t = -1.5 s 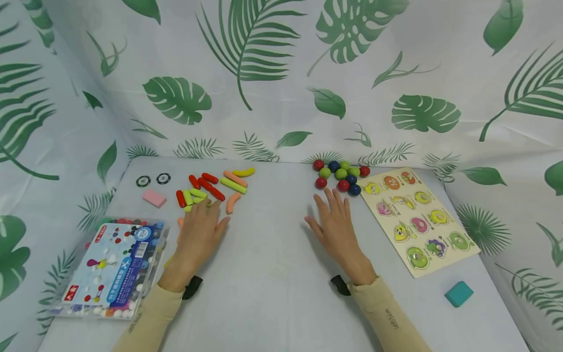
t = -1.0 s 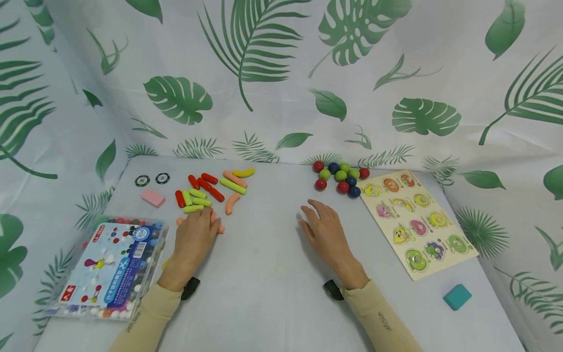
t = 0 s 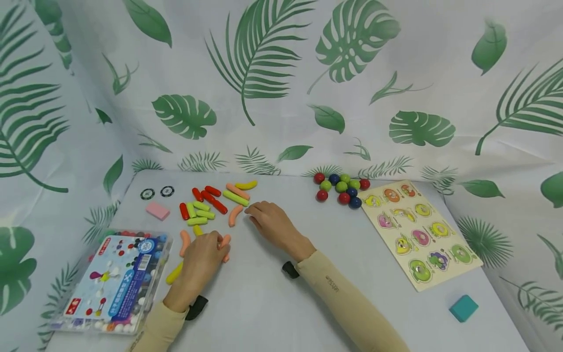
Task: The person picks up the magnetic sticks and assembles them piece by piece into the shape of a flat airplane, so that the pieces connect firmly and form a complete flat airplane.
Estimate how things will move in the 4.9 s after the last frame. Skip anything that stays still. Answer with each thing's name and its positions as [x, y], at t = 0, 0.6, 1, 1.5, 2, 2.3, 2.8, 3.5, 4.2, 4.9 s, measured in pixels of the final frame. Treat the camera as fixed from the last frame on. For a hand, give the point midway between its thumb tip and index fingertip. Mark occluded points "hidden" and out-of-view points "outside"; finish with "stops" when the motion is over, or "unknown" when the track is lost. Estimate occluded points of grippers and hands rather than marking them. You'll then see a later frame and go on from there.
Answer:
pink curved magnetic stick: [225, 254] [226, 256] [229, 259] [232, 261] [233, 262] [233, 265] [231, 267] [228, 271] stops
pink curved magnetic stick: [235, 214] [232, 219] [238, 225] [237, 236] [235, 238] [233, 240] stops
short lime green magnetic stick: [205, 214] [205, 214] [205, 214] [205, 214] [205, 214] [205, 214] [205, 214] [205, 214] [202, 212] [227, 210]
right hand: [258, 216] [244, 216] [251, 222] [252, 232] [249, 234] [247, 236] [244, 239] [232, 211] [219, 215] [242, 212]

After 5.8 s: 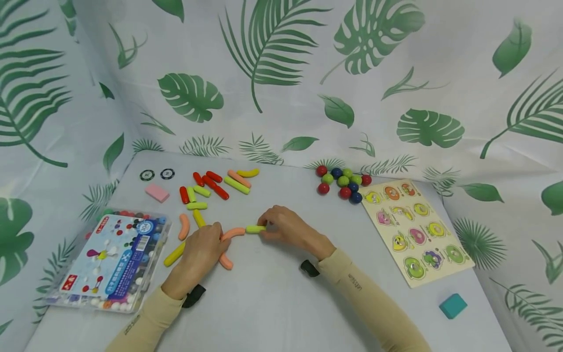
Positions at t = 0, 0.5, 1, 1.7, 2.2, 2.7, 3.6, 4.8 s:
pink curved magnetic stick: [225, 261] [227, 260] [230, 260] [230, 255] [230, 255] [230, 255] [230, 255] [238, 254]
short lime green magnetic stick: [197, 205] [197, 205] [197, 205] [197, 205] [202, 205] [214, 205] [275, 252] [265, 254]
left hand: [233, 240] [233, 241] [236, 242] [209, 203] [211, 205] [227, 208] [283, 255] [252, 259]
right hand: [270, 230] [268, 234] [268, 231] [283, 227] [301, 226] [306, 224] [313, 230] [279, 256]

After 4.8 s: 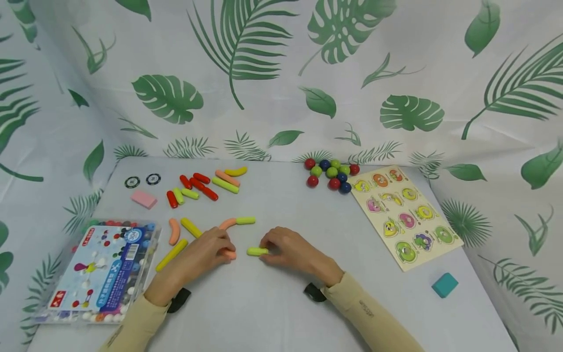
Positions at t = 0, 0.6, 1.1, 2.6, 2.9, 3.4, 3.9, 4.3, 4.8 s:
short lime green magnetic stick: [257, 251] [247, 253] stops
red magnetic ball: [312, 181] [312, 181] [312, 181] [312, 181] [312, 181] [312, 181] [304, 189] [276, 212] [264, 220]
left hand: [244, 257] [245, 255] [244, 256] [185, 228] [192, 227] [207, 230] [215, 231] [220, 232] [250, 219]
right hand: [271, 253] [261, 255] [260, 258] [271, 251] [290, 229] [321, 182] [312, 190] [286, 213] [275, 221]

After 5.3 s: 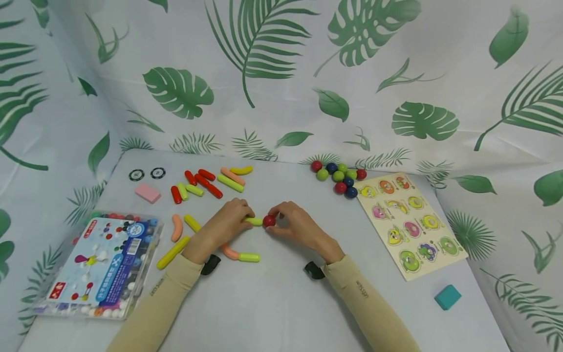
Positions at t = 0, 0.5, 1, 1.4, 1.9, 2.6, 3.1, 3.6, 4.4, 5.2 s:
blue magnetic ball: [350, 193] [350, 193] [352, 192] [353, 191] [353, 195] [303, 228] [274, 254] [268, 258] stops
left hand: [263, 222] [263, 222] [254, 234] [255, 248] [256, 258] [258, 258] [258, 257] [257, 258] [256, 260] [225, 229]
right hand: [278, 223] [280, 222] [329, 196] [358, 188] [360, 194] [312, 229] [283, 256] [276, 260] stops

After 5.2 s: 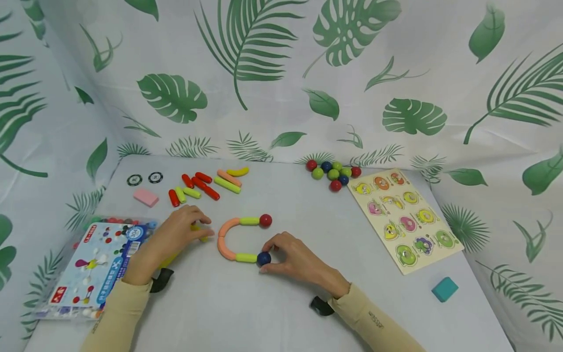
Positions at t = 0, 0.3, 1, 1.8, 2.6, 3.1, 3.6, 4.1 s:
short lime green magnetic stick: [193, 193] [193, 193] [194, 193] [203, 203] [287, 234] [290, 240] [285, 239] [281, 210]
left hand: [222, 229] [202, 218] [204, 194] [216, 204] [297, 236] [295, 234] [259, 224] [261, 224]
right hand: [273, 261] [273, 261] [278, 257] [281, 254] [312, 241] [312, 239] [292, 241] [288, 212]

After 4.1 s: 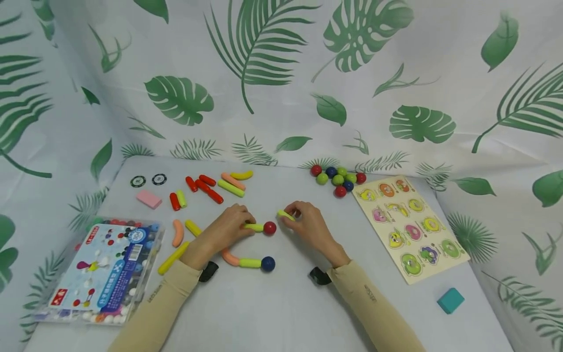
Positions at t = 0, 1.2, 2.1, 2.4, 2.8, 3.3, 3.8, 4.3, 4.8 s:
short lime green magnetic stick: [286, 215] [267, 213] [268, 220] stops
red magnetic ball: [340, 192] [340, 192] [340, 191] [341, 191] [331, 195] [276, 197] [266, 205] stops
left hand: [265, 229] [266, 229] [264, 233] [264, 233] [264, 233] [264, 234] [264, 234] [265, 234] [265, 274]
right hand: [292, 216] [277, 209] [332, 190] [350, 189] [340, 195] [287, 197] [276, 204] [281, 206] [280, 206]

